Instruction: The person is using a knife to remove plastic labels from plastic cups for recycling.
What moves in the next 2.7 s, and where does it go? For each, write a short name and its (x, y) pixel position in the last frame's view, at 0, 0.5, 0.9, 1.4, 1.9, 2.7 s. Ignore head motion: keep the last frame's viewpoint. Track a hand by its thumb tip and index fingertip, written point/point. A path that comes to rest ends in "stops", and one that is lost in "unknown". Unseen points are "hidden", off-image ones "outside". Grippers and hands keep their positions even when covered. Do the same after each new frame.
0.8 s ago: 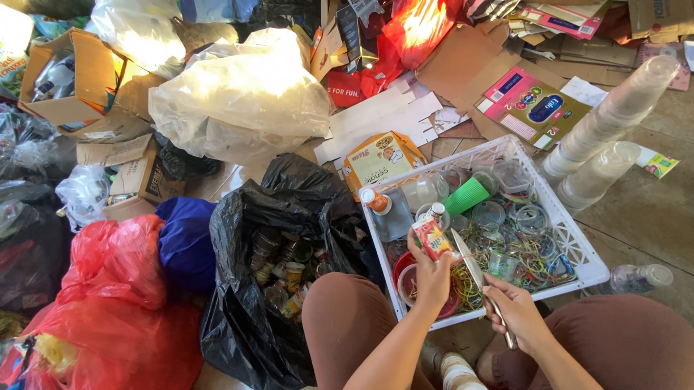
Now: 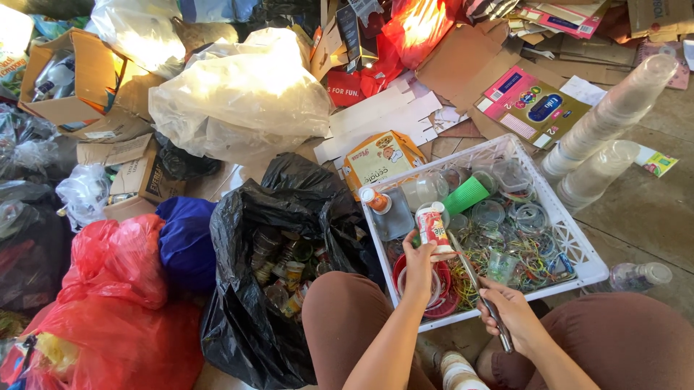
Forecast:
left hand: (433, 244)/(417, 231) (439, 249)/(415, 227) (436, 246)/(412, 229) (446, 252)/(418, 230) (437, 250)/(419, 233) (431, 250)/(429, 232)
right hand: (485, 291)/(476, 276) (482, 281)/(476, 255) (482, 284)/(475, 255) (483, 283)/(478, 255) (487, 281)/(480, 253) (482, 285)/(476, 258)

